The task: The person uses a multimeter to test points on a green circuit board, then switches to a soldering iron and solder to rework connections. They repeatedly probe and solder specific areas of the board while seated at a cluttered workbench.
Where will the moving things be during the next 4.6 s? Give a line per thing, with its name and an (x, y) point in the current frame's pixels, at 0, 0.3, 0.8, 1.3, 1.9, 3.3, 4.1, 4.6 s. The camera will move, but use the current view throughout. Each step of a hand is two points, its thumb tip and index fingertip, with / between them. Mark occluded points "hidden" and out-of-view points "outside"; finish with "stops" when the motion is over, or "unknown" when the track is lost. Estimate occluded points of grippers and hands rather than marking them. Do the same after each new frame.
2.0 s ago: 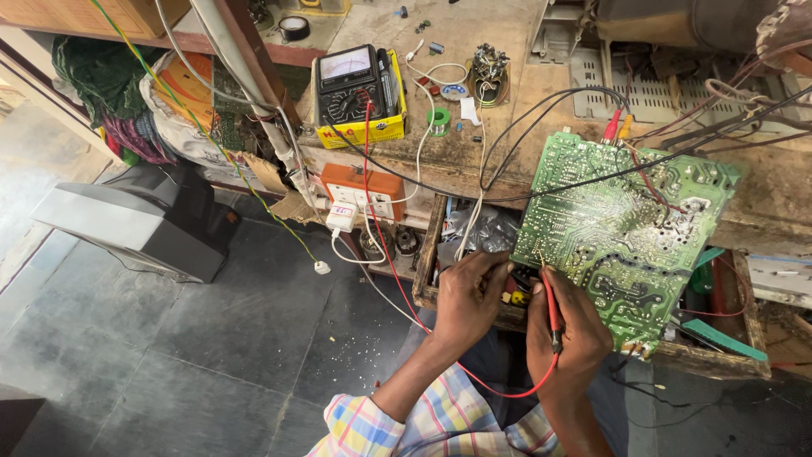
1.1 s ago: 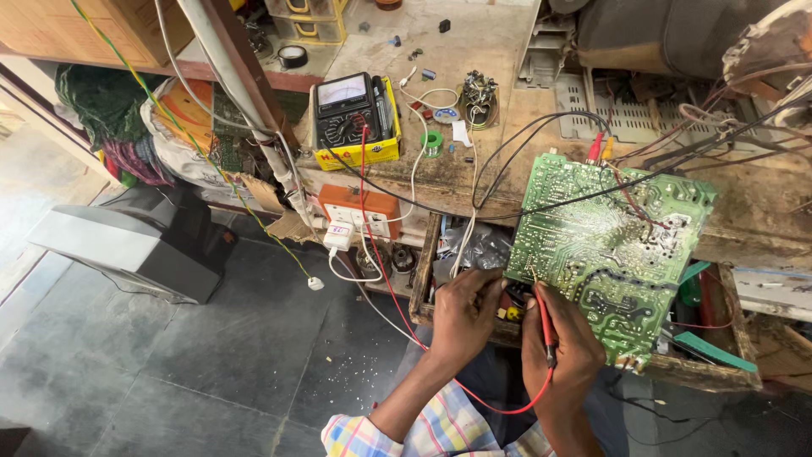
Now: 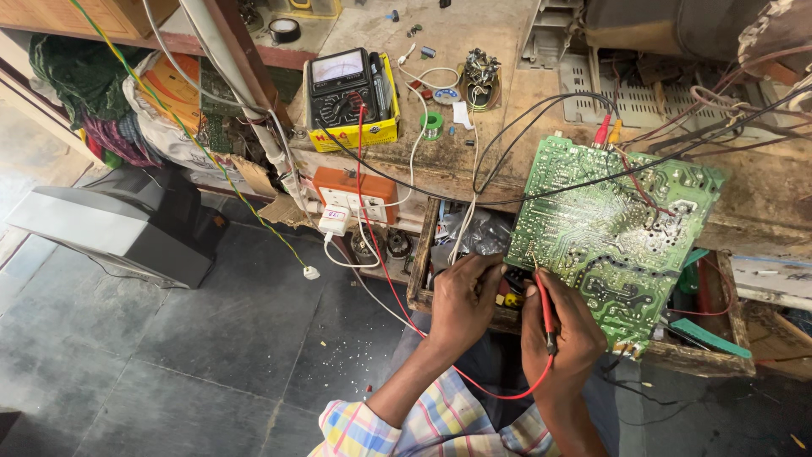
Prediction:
red multimeter probe with lead: (547, 314) (544, 315) (536, 312) (536, 306) (538, 301) (549, 301) (541, 300) (547, 295)

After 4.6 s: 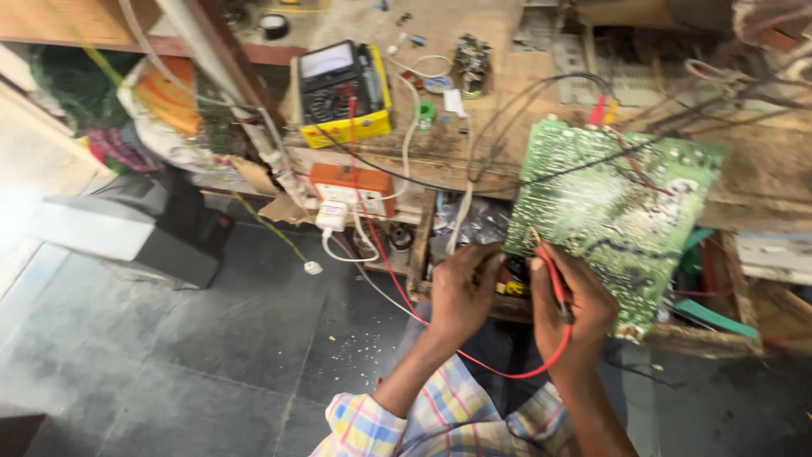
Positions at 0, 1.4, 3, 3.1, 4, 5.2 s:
red multimeter probe with lead: (557, 283) (538, 365) (538, 365) (538, 365) (514, 356) (532, 384)
left hand: (500, 257)/(501, 248) (494, 252)/(484, 247) unknown
right hand: (537, 263)/(545, 242) outside (499, 414)/(486, 403) (475, 407)/(467, 397) (514, 374)/(513, 366) (547, 407)/(532, 395)

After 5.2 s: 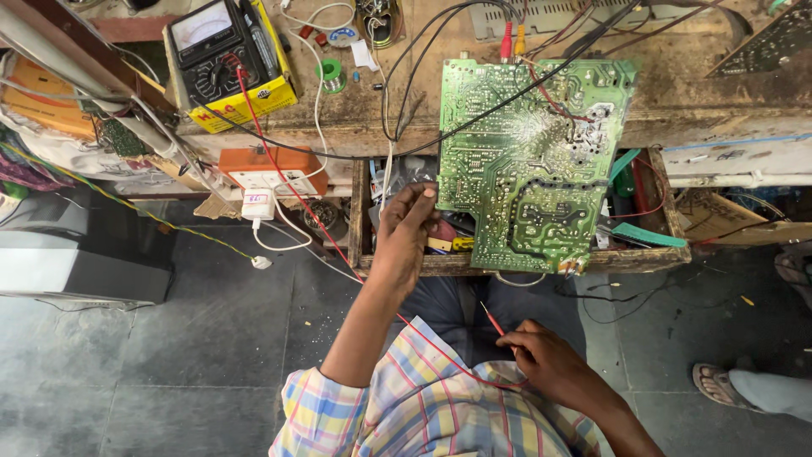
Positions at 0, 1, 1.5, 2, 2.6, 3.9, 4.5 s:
red multimeter probe with lead: (500, 333) (564, 325) (547, 340) (587, 341) outside outside (803, 98)
left hand: (430, 192)/(438, 189) (375, 239)/(381, 225) (347, 244)/(342, 224) (339, 271)/(325, 262) (397, 229)/(392, 213) (414, 235)/(415, 213) (390, 242)/(391, 215)
right hand: (516, 351)/(502, 342) (543, 366)/(554, 338) (538, 364)/(541, 345) (594, 358)/(582, 316) outside outside (784, 76)/(778, 75)

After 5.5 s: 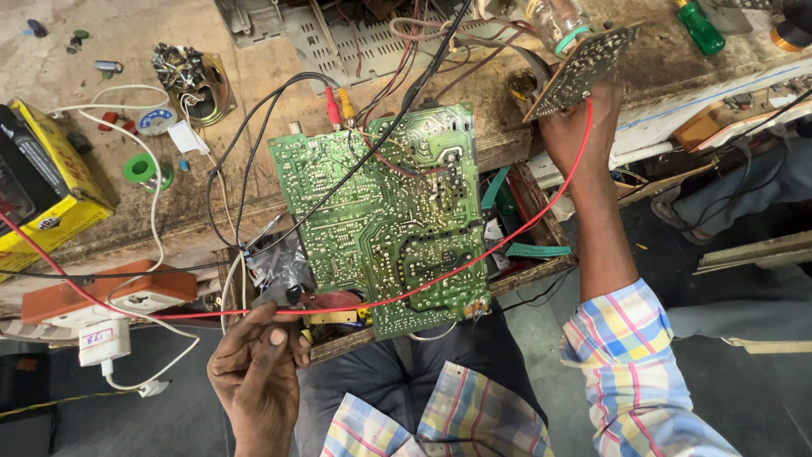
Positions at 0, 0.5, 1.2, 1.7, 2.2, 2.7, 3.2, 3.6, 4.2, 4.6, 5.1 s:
red multimeter probe with lead: hidden hidden (607, 119) (388, 333) (365, 322) (362, 321) (363, 320) (366, 317) (363, 319) (365, 316) (368, 316)
left hand: (273, 339)/(268, 308) (273, 338)/(268, 307) (273, 326)/(280, 307) (302, 291)/(289, 265) (323, 289)/(323, 266) (301, 267)/(313, 256) (318, 285)/(317, 265) stops
right hand: (544, 94)/(559, 77) (550, 98)/(566, 82) (582, 123)/(595, 118) (382, 331)/(379, 314) (363, 327)/(357, 314) (364, 328)/(356, 313) (364, 327)/(356, 312) (366, 324)/(359, 308) (364, 325)/(357, 309) (365, 322)/(359, 304) (368, 321)/(365, 304)

